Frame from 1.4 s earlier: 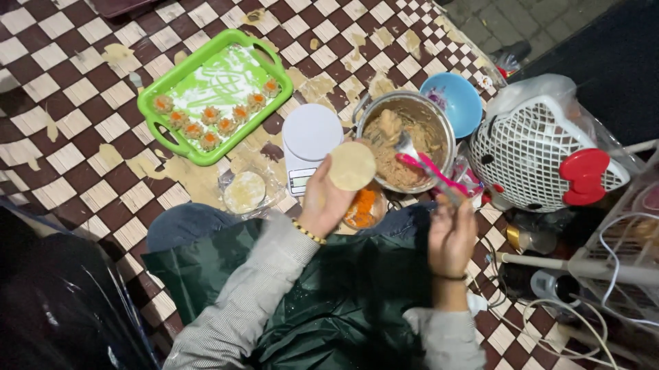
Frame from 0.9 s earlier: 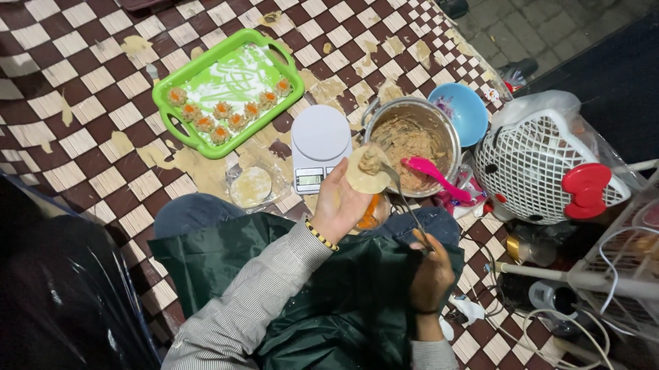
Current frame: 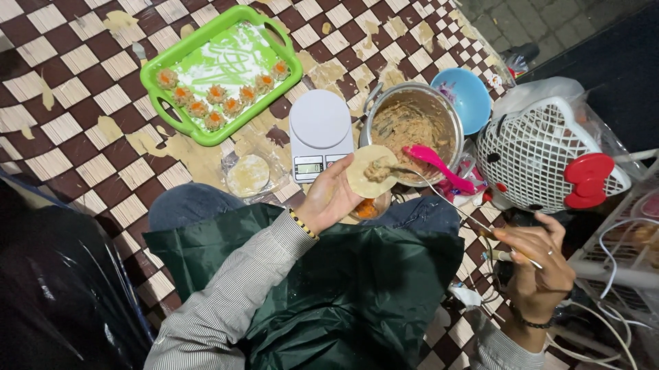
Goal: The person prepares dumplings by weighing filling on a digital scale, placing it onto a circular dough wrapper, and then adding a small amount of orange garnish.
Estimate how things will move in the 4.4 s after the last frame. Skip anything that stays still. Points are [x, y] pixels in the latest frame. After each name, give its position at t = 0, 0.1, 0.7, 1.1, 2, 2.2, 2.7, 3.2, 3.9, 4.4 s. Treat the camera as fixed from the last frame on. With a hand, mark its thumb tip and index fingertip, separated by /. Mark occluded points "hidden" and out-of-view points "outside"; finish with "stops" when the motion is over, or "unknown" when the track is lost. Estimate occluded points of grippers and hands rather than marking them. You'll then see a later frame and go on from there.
round dough wrapper: [372, 172] [371, 172] [348, 159] [303, 142] [304, 145] [305, 144] [301, 147] [303, 149] [339, 149] [361, 155]
metal fork: [458, 211] [459, 209] [474, 169] [426, 128] [425, 137] [420, 147] [418, 151] [412, 146] [463, 157] [431, 180]
left hand: [353, 156]/[379, 152] [351, 157]/[377, 152] [326, 145]/[358, 140] [286, 133]/[302, 126] [289, 135]/[304, 128] [290, 134]/[305, 128] [287, 136]/[302, 130] [289, 139]/[304, 133] [322, 139]/[341, 133] [342, 144]/[362, 138]
right hand: [519, 251]/[500, 238] [523, 254]/[506, 241] [533, 209]/[520, 196] [435, 131]/[435, 133] [452, 147]/[444, 143] [441, 157]/[432, 152] [430, 166]/[423, 159] [430, 147]/[423, 148] [516, 178]/[499, 167] [491, 199]/[473, 190]

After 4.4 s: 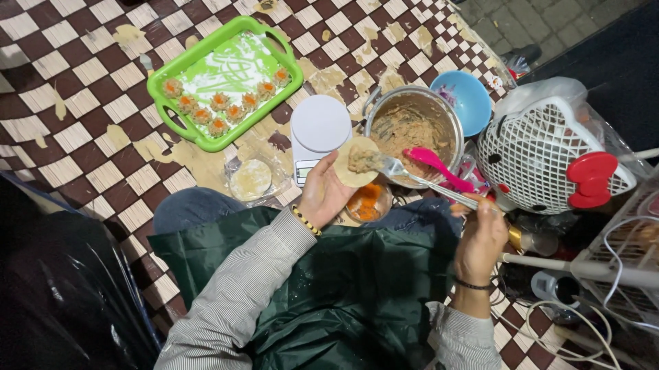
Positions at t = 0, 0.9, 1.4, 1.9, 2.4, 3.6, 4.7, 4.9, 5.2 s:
round dough wrapper: [357, 161] [363, 158] [365, 159] [354, 157] [315, 152] [326, 153] [335, 155] [322, 149] [315, 132]
metal fork: [427, 184] [424, 208] [417, 210] [452, 209] [429, 137] [445, 152] [397, 199] [420, 192] [433, 203]
left hand: [338, 150]/[358, 144] [337, 149]/[363, 138] [338, 152]/[365, 143] [329, 147]/[356, 132] [295, 143]/[316, 133] [304, 143]/[327, 133] [310, 143]/[339, 136] [307, 134]/[329, 135] [308, 115]/[319, 119]
right hand: [487, 202]/[469, 194] [457, 262]/[452, 252] [447, 260]/[440, 250] [482, 272]/[479, 257] [443, 152]/[440, 147] [495, 173]/[478, 162] [427, 238]/[427, 232] [457, 236]/[453, 229] [468, 245]/[459, 237]

